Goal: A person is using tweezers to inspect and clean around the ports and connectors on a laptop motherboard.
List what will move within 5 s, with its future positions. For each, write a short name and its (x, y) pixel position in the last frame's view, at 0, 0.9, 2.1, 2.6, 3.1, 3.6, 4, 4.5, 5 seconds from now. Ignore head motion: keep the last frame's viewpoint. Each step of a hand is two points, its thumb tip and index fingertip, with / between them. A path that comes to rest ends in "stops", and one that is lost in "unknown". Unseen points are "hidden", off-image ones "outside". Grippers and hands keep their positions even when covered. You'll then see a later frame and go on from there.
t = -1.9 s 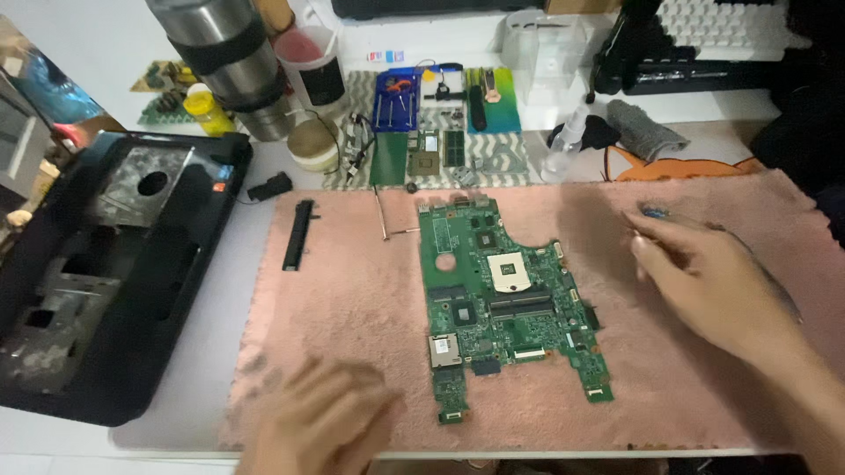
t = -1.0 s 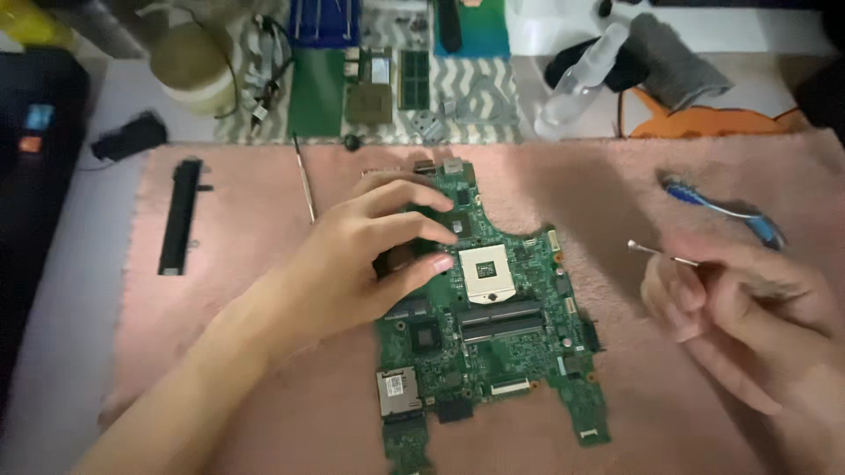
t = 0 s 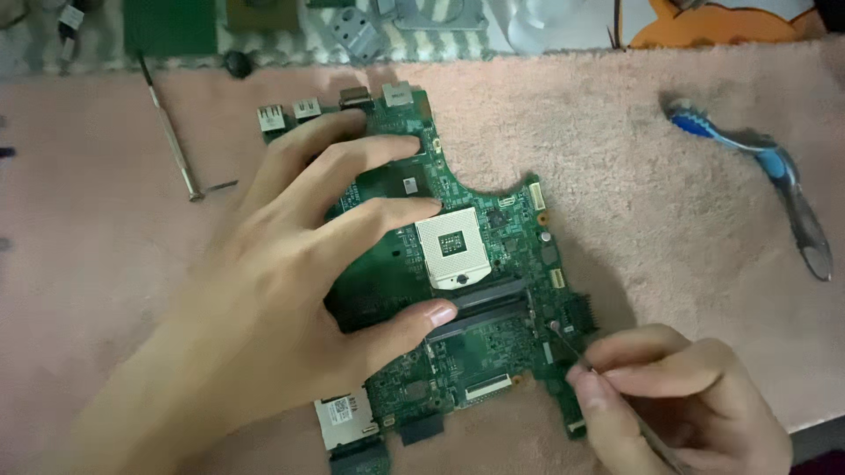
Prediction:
thin metal precision screwdriver: (623, 405) (580, 420) (575, 413) (582, 416) (592, 422) (606, 437) (590, 429) (593, 440) (598, 437)
right hand: (577, 377)/(610, 387) (547, 388)/(559, 423) (523, 371)/(585, 409) (514, 365)/(595, 406) (550, 371)/(561, 427) (575, 387)/(567, 423) (519, 380)/(598, 424) (559, 417)/(584, 465) (540, 390)/(612, 439)

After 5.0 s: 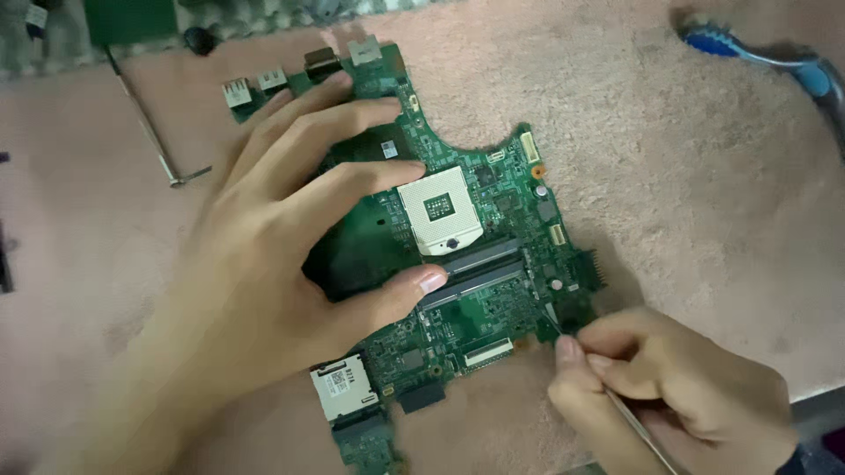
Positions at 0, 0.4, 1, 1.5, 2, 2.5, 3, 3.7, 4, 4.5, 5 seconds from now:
thin metal precision screwdriver: (614, 397) (602, 388) (603, 398) (598, 398) (591, 396) (589, 394) (587, 365) (579, 369) (583, 373) (587, 380) (594, 387)
right hand: (552, 353)/(628, 398) (545, 347)/(624, 392) (551, 346)/(600, 432) (541, 338)/(588, 429) (566, 339)/(562, 393) (553, 339)/(554, 373) (541, 307)/(563, 378) (523, 309)/(574, 396) (532, 315)/(594, 410) (540, 318)/(563, 402) (558, 336)/(560, 386)

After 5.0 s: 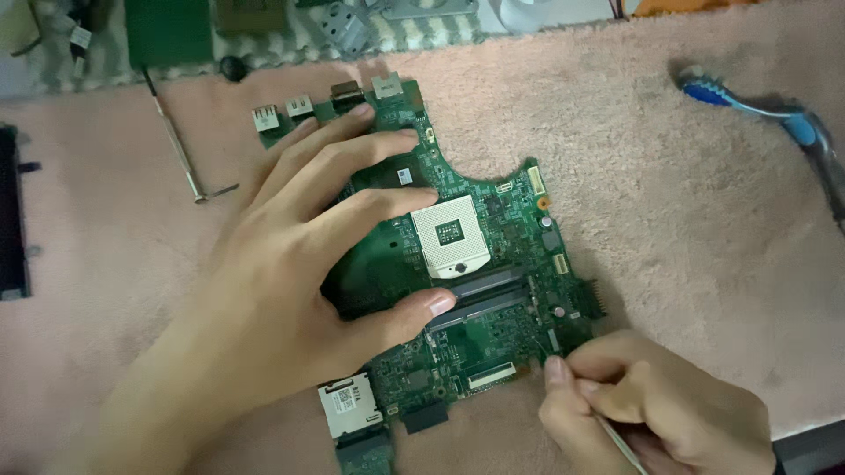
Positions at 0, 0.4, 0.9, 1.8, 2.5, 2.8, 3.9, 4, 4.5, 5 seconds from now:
thin metal precision screwdriver: (595, 414) (589, 403) (595, 416) (579, 394) (583, 408) (585, 403) (592, 415) (601, 431) (588, 403) (578, 399)
right hand: (561, 363)/(562, 413) (551, 356)/(564, 412) (558, 385)/(616, 418) (529, 333)/(558, 404) (535, 353)/(573, 426) (552, 362)/(566, 417) (554, 360)/(560, 415) (564, 373)/(570, 434) (549, 353)/(571, 410) (533, 347)/(573, 417)

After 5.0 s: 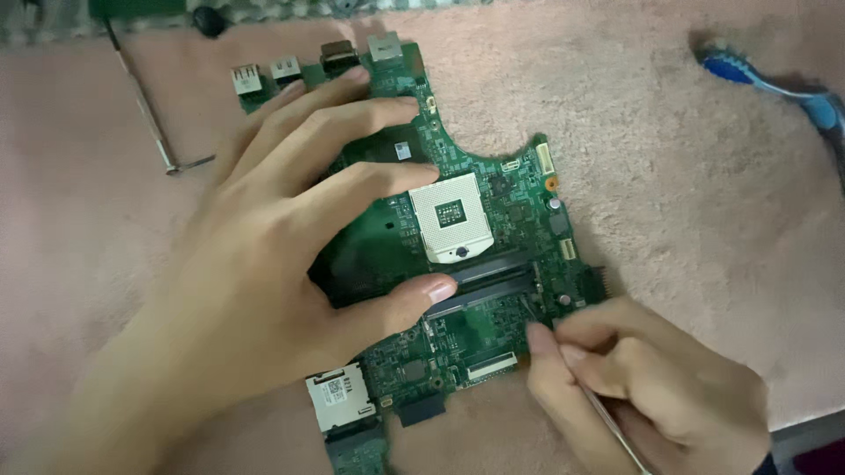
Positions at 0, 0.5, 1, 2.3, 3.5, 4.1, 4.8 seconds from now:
thin metal precision screwdriver: (584, 388) (585, 396) (591, 398) (601, 399) (596, 405) (594, 410) (594, 421)
right hand: (536, 333)/(579, 407) (536, 346)/(592, 426) (550, 345)/(551, 403) (537, 365)/(582, 391) (560, 381)/(598, 410) (551, 354)/(568, 419) (555, 355)/(579, 448)

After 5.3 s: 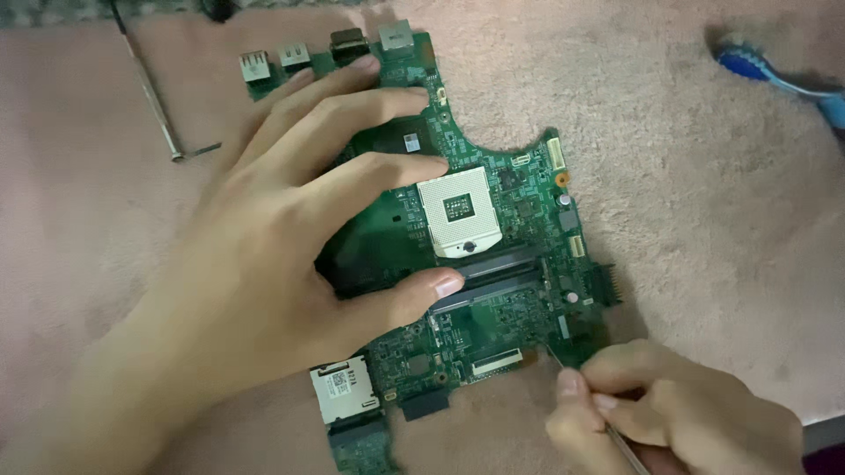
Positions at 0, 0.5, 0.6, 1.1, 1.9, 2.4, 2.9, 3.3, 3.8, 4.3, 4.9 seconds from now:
thin metal precision screwdriver: (607, 425) (600, 399) (595, 393) (594, 399) (601, 416) (602, 421) (611, 427) (618, 410) (614, 396) (598, 397) (591, 401)
right hand: (563, 365)/(580, 438) (571, 339)/(599, 419) (572, 372)/(556, 347) (552, 363)/(605, 409) (557, 348)/(575, 422) (561, 361)/(571, 423) (557, 373)/(572, 439) (537, 365)/(588, 375) (624, 415)/(594, 373) (550, 356)/(623, 396) (561, 358)/(562, 412)

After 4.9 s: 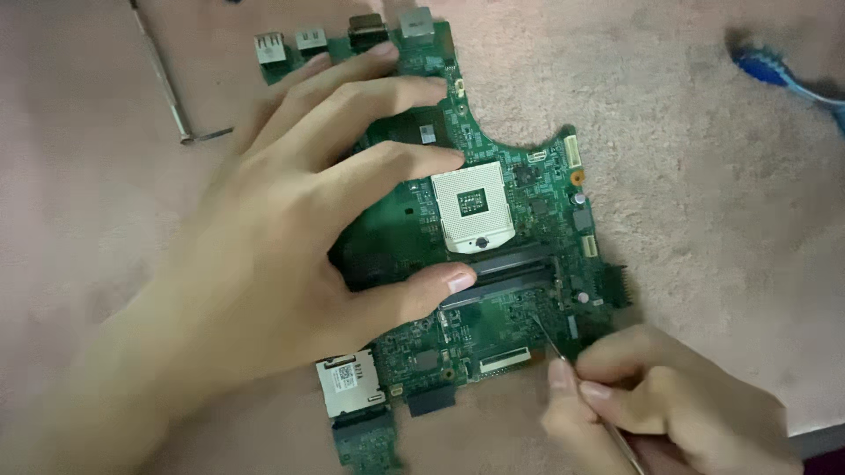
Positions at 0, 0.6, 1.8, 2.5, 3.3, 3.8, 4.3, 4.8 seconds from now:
thin metal precision screwdriver: (593, 402) (597, 407) (595, 426) (587, 388) (589, 407) (585, 414) (594, 418) (593, 401)
right hand: (564, 359)/(563, 413) (556, 349)/(589, 447) (551, 371)/(576, 444) (554, 362)/(606, 392) (542, 356)/(588, 448) (551, 367)/(569, 436) (551, 367)/(595, 460) (549, 336)/(564, 426)

